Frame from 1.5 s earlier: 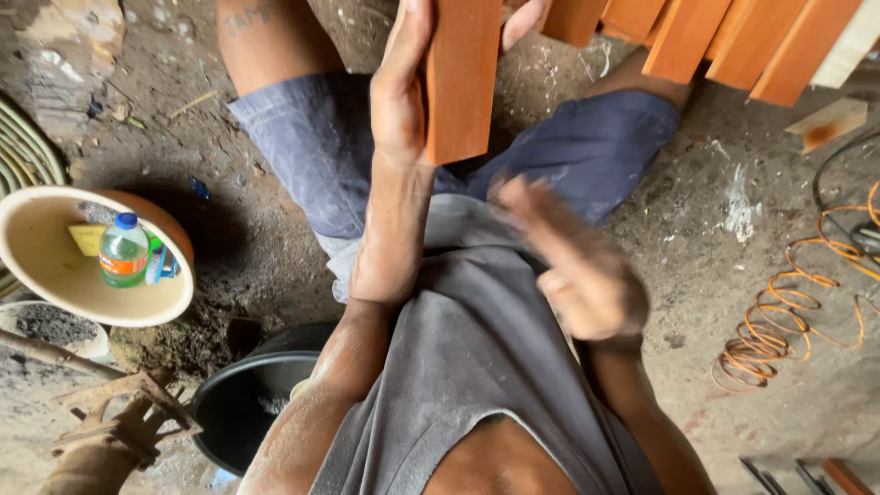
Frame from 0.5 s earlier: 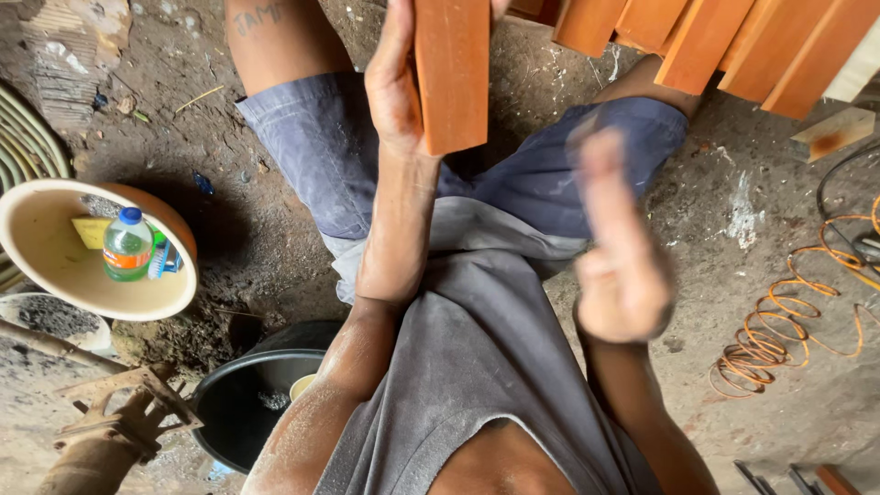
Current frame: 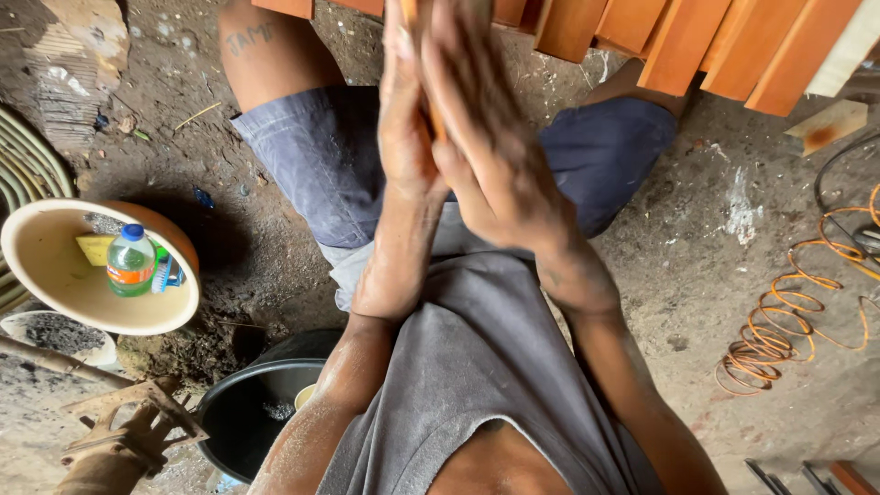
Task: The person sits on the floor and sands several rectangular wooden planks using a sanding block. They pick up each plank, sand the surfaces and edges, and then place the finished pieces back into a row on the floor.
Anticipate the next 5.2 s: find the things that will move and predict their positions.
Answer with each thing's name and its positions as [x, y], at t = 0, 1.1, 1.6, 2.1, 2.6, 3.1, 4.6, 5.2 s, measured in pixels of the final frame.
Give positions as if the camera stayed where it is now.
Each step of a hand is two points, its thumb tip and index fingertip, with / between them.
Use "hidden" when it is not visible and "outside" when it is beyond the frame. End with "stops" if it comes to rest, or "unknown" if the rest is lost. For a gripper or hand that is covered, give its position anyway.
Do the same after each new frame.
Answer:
orange wooden plank with a pale underside: [424, 69] [517, 98] [496, 79] [510, 53] [477, 132] [481, 161] [495, 111] [535, 69]
folded sandpaper, red with a beige back: hidden hidden [443, 251] [468, 109] [517, 42] [543, 41] outside [485, 131]
left hand: [404, 55]/outside [494, 54]/[542, 25] [460, 24]/outside [465, 23]/[521, 20] [479, 35]/[524, 19] [481, 79]/[532, 34] [452, 100]/[503, 74] [457, 81]/[508, 41]
right hand: [448, 133]/[448, 60] [594, 67]/outside [478, 258]/[445, 253] [476, 181]/[438, 162] [490, 159]/[453, 148] [522, 162]/[478, 137] [543, 128]/[506, 102] [505, 166]/[468, 155]

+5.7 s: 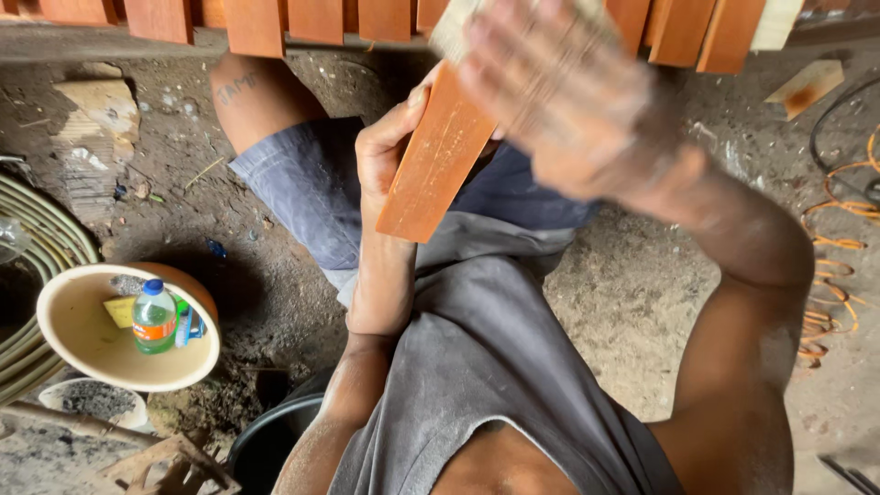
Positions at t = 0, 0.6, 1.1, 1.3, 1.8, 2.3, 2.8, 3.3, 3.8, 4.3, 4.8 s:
orange wooden plank with a pale underside: [454, 131] [479, 87] [486, 74] [440, 184] [468, 87] [462, 68] [428, 117] [444, 107] [444, 87] [445, 93] [466, 131]
folded sandpaper, red with a beige back: [502, 28] [423, 212] [436, 118] [449, 87] [430, 160] [438, 125] [419, 268] [408, 246] [415, 261] [529, 61] [504, 48]
left hand: [414, 104]/[454, 75] [421, 85]/[461, 40] [426, 73]/[460, 41] [422, 60]/[461, 50] [423, 66]/[459, 59] [412, 58]/[453, 53] [399, 64]/[440, 56] [411, 60]/[453, 43] [397, 71]/[445, 21] [424, 93]/[448, 12] [456, 102]/[479, 56]
right hand: [493, 129]/[458, 111] [422, 229]/[390, 236] [455, 176]/[417, 168] [455, 183]/[417, 177] [453, 174]/[410, 169] [447, 202]/[412, 189] [435, 289]/[409, 280] [427, 291]/[392, 288] [432, 288]/[402, 296] [552, 141]/[523, 127] [551, 71]/[502, 29]

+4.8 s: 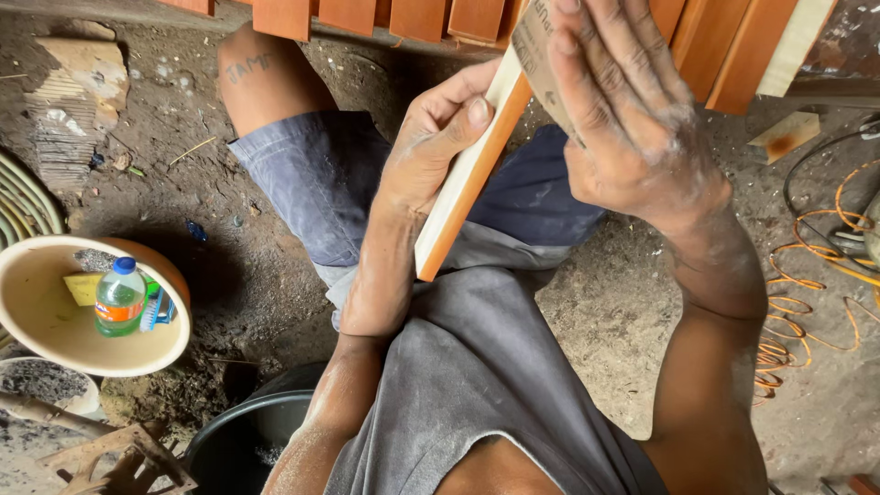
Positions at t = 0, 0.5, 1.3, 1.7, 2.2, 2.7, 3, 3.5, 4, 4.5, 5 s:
orange wooden plank with a pale underside: [488, 138] [486, 120] [468, 150] [460, 122] [451, 128] [458, 118] [453, 105] [447, 115] [437, 109] [465, 98] [460, 112]
folded sandpaper, red with a beige back: [545, 62] [430, 225] [496, 51] hidden hidden hidden [429, 244] [419, 276] [485, 177] [543, 123] [571, 69]
left hand: [486, 107]/[509, 67] [481, 92]/[501, 64] [472, 92]/[490, 60] [454, 66]/[474, 38] [456, 53]/[476, 32] [455, 55]/[475, 39] [452, 51]/[472, 46] [443, 52]/[471, 30] [430, 76]/[487, 50] [425, 54]/[501, 55] [428, 56]/[474, 83]
right hand: [581, 92]/[551, 42] [469, 220]/[437, 217] [518, 128]/[491, 92] [528, 174]/[498, 113] [500, 141]/[470, 108] [511, 135]/[486, 94] [468, 278]/[433, 267] [451, 328]/[424, 327] [532, 232]/[498, 220] [570, 168]/[557, 162] [590, 141]/[583, 93]

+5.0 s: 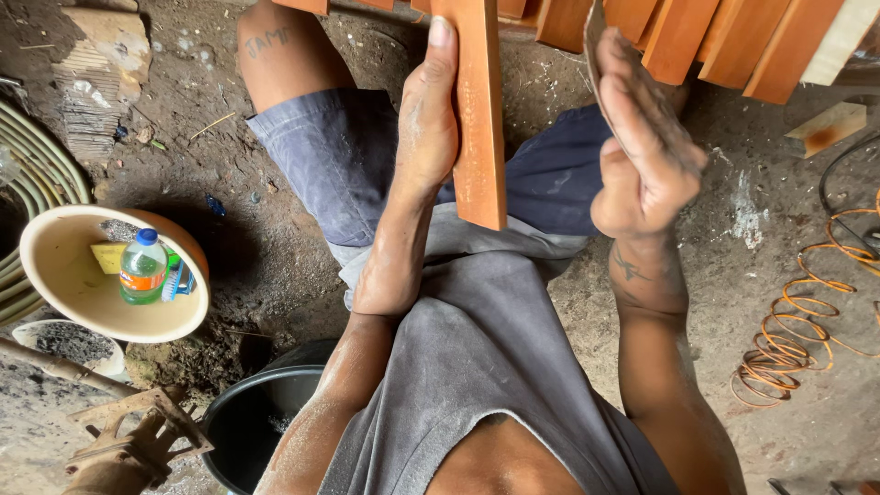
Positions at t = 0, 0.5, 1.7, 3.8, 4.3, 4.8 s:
orange wooden plank with a pale underside: [477, 96] [486, 63] [468, 98] hidden hidden hidden
folded sandpaper, red with a beige back: [595, 48] [473, 117] [421, 318] [760, 177] hidden hidden
left hand: [443, 36]/[493, 65] [474, 22]/[502, 4] [467, 25]/[506, 32] [663, 112]/[674, 102] [566, 59]/[576, 67] [583, 93]/[580, 115]
right hand: [614, 128]/[607, 75] [474, 194]/[444, 180] [472, 327]/[439, 343] [745, 209]/[752, 193] unknown

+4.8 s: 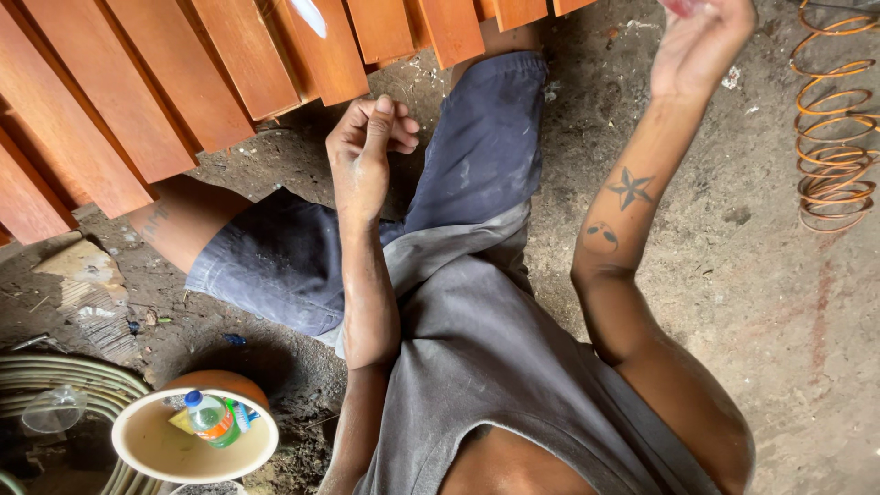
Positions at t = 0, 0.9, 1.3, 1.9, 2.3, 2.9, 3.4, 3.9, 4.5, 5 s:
folded sandpaper, red with a beige back: hidden [387, 142] [392, 139] [310, 177] [378, 155] [383, 169] [369, 163] [318, 198] [321, 204] [279, 181]
orange wooden plank: hidden hidden [582, 10] [359, 134] [328, 158] [315, 172] [306, 170] [298, 124] [276, 144] [250, 138]
left hand: [382, 101]/[401, 114] [359, 129]/[382, 87] [369, 110]/[383, 79] [291, 154]/[313, 104] [255, 184]/[292, 122] [257, 207]/[279, 131] [252, 194]/[258, 132] [270, 177]/[314, 132] [289, 216]/[243, 139] [279, 216]/[225, 150]

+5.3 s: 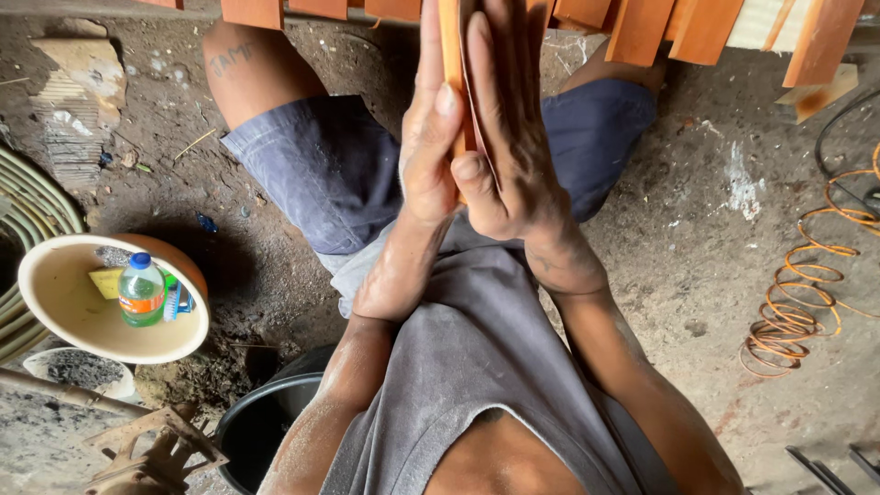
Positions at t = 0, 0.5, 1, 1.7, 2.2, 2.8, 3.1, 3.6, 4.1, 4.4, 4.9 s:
folded sandpaper, red with a beige back: [467, 83] [596, 82] [435, 201] [461, 75] [465, 68] [472, 51] [454, 99] [450, 107] [446, 115] [479, 23] [465, 90]
orange wooden plank: [452, 55] [416, 84] [400, 78] [455, 141] [456, 158] [480, 129] [518, 62] [501, 95] [493, 44] [452, 140] [538, 28]
left hand: [439, 90]/[423, 9] [367, 48]/[388, 16] [347, 34]/[363, 25] [431, 49]/[487, 30] [440, 70]/[480, 8] [457, 71]/[493, 38] [456, 88]/[502, 34] [460, 88]/[507, 37] [416, 88]/[467, 20] [431, 80]/[478, 9] [457, 72]/[496, 20]
right hand: [459, 162]/[475, 65] [578, 157]/[593, 78] [485, 230]/[445, 206] [494, 138]/[459, 119] [487, 156]/[458, 135] [507, 136]/[477, 110] [486, 170]/[453, 145] [528, 226]/[481, 163] [511, 168]/[483, 131] [534, 111]/[509, 76] [490, 127]/[458, 107]

